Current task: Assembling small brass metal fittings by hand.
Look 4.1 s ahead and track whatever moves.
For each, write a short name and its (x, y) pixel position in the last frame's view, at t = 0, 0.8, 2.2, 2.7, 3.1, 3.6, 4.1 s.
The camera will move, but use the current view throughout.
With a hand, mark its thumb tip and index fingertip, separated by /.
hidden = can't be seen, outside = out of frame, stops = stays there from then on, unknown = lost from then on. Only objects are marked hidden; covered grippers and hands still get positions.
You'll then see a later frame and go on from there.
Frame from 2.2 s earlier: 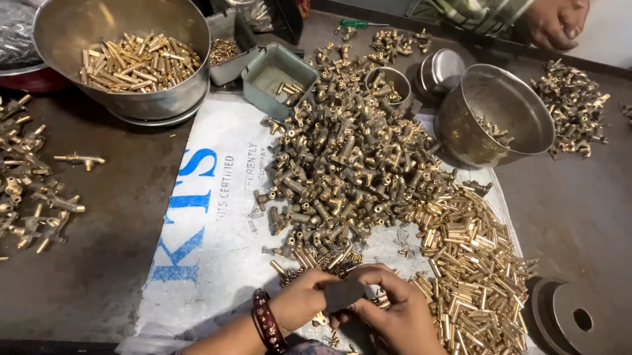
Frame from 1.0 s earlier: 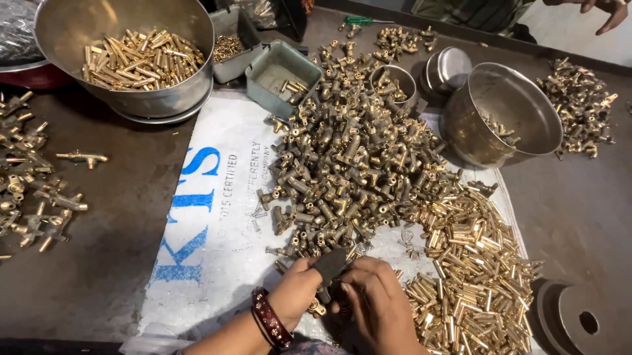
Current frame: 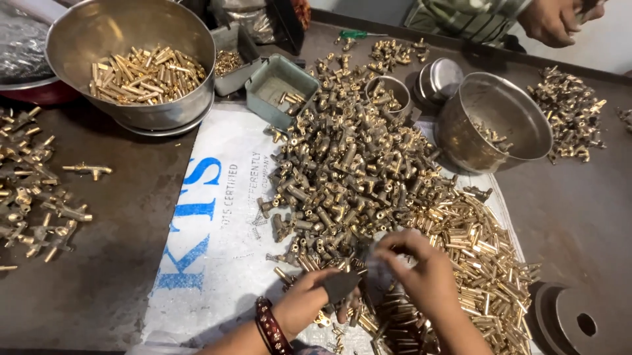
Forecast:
handful of brass valve fittings: (328, 311) hidden (352, 281) (351, 288) (354, 288) (352, 297) (350, 290)
left hand: (348, 282)/(355, 294) (359, 306)/(361, 312) (357, 299)/(362, 286) (363, 309)/(369, 297) (361, 307)/(367, 301) (363, 313)/(369, 306) (361, 307)/(366, 315)
right hand: (381, 256)/(382, 249) (408, 228)/(420, 216) (374, 277)/(372, 276) (428, 250)/(434, 242) (377, 285)/(374, 274) (374, 292)/(370, 280) (371, 299)/(366, 286)

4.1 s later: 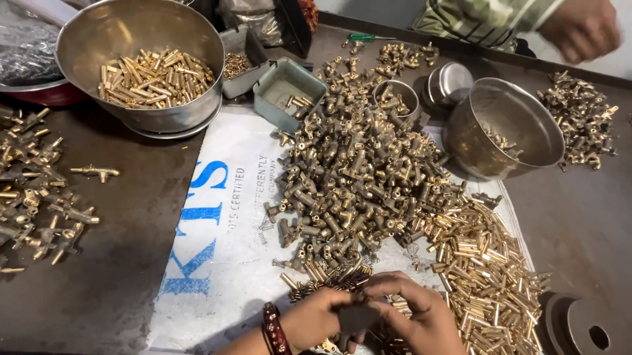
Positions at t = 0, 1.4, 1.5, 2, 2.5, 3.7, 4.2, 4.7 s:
handful of brass valve fittings: (354, 299) (330, 324) (331, 325) (340, 303) (349, 280) (354, 291) (350, 300) (345, 310)
left hand: (365, 317)/(370, 325) (343, 285)/(359, 286) (346, 288)/(358, 292) (358, 322)/(362, 318) (356, 299)/(366, 282) (347, 298)/(355, 280) unknown
right hand: (375, 309)/(370, 295) (357, 305)/(362, 297) (357, 308)/(365, 300) (411, 253)/(416, 233) (417, 273)/(417, 258) (435, 245)/(446, 231) (441, 251)/(446, 235) (446, 231)/(455, 222)

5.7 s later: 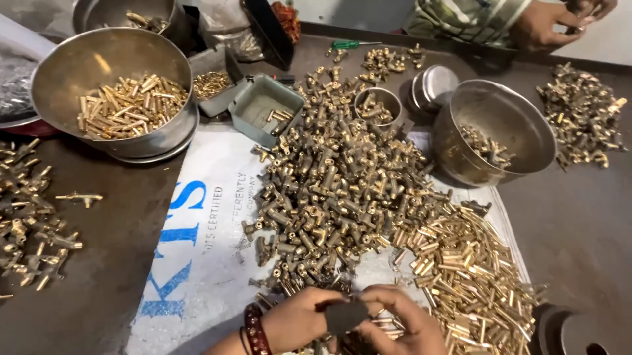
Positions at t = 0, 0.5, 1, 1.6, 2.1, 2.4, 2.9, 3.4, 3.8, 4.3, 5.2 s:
handful of brass valve fittings: (331, 330) (305, 343) (310, 326) (324, 332) (325, 338) (325, 340) (323, 347) (283, 315) (259, 311) (62, 244) hidden
left hand: (352, 319)/(358, 327) (309, 307)/(327, 312) (313, 288)/(330, 281) (322, 292)/(335, 284) (327, 296)/(339, 299) (328, 293)/(339, 297) (327, 299)/(342, 300) (261, 266)/(293, 277) (229, 272)/(261, 281) (22, 233)/(65, 220) (251, 245)/(246, 237)
right hand: (357, 326)/(363, 299) (421, 296)/(417, 279) (399, 286)/(401, 273) (354, 316)/(357, 306) (380, 318)/(374, 315) (352, 327)/(353, 318) (352, 325)/(362, 316) outside (290, 338)/(288, 322) (381, 313)/(379, 294) outside

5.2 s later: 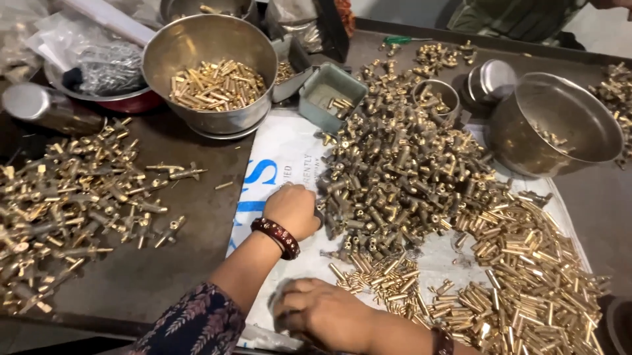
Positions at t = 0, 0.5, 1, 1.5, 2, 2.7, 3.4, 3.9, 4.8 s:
brass valve fitting: hidden (262, 236) (248, 255) (232, 307) (300, 294) (399, 274) (399, 268) (412, 282) (381, 284)
left hand: (310, 216)/(305, 209) (262, 253)/(276, 230) (229, 251)/(246, 242) (231, 320)/(254, 290) (400, 318)/(423, 311) (401, 289)/(414, 275) (400, 286)/(416, 271) (407, 299)/(414, 284) (394, 261)/(405, 268)
right hand: (297, 339)/(283, 327) (297, 239)/(295, 213) (366, 315)/(351, 294) (466, 307)/(467, 288) (514, 294)/(519, 263) (417, 280)/(422, 269) (431, 278)/(429, 268) (435, 280)/(426, 259) (433, 270)/(436, 257)

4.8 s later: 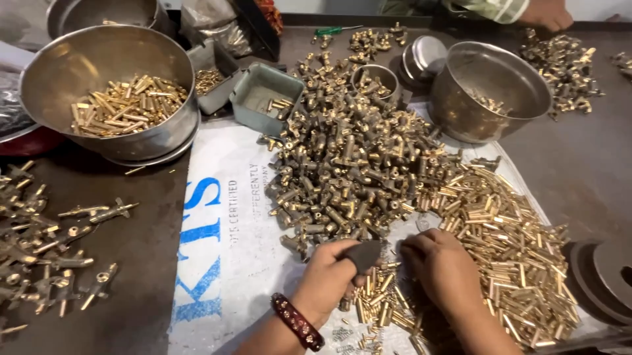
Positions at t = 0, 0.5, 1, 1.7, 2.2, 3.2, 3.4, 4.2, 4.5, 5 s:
brass valve fitting: (355, 281) (358, 273) (362, 276) (376, 291) (358, 288) (362, 272) (364, 273) (366, 279) (366, 281) hidden
left hand: (364, 254)/(375, 259) (353, 243)/(366, 260) (363, 250)/(378, 252) (374, 242)/(420, 264) (370, 249)/(381, 265) (358, 242)/(372, 261) (362, 241)/(372, 259) (369, 248)/(373, 271) (368, 245)/(380, 269) (374, 257)/(378, 276)
right hand: (404, 254)/(405, 240) (378, 271)/(379, 257) (388, 273)/(392, 259) (390, 269)/(377, 275) (443, 243)/(439, 238) (379, 275)/(379, 260) (375, 278)/(380, 267) (377, 285)/(380, 267) (379, 279)/(382, 264) (399, 238)/(410, 211)

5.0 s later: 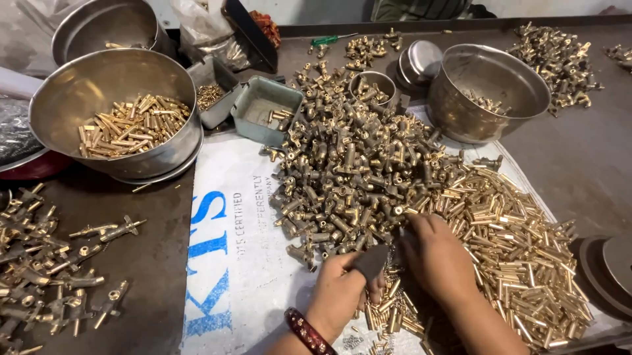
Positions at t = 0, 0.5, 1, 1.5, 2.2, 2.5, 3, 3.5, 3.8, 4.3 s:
brass valve fitting: hidden hidden (382, 251) (372, 257) (378, 267) (371, 267) (375, 279) (366, 260) (380, 267) (388, 279)
left hand: (377, 262)/(382, 281) (380, 282)/(393, 268) (369, 281)/(367, 236) (383, 267)/(375, 254) (381, 289)/(394, 272) (377, 287)/(391, 273) (379, 292)/(387, 269) (369, 282)/(387, 260) (375, 288)/(385, 261) (398, 292)/(399, 269)
right hand: (402, 241)/(411, 214) (409, 241)/(418, 221) (408, 252)/(414, 240) (414, 267)/(409, 255) (412, 278)/(405, 268) (410, 280)/(405, 262) (402, 290)/(399, 269) (411, 272)/(414, 258) (406, 269)/(395, 249) (413, 267)/(408, 256)

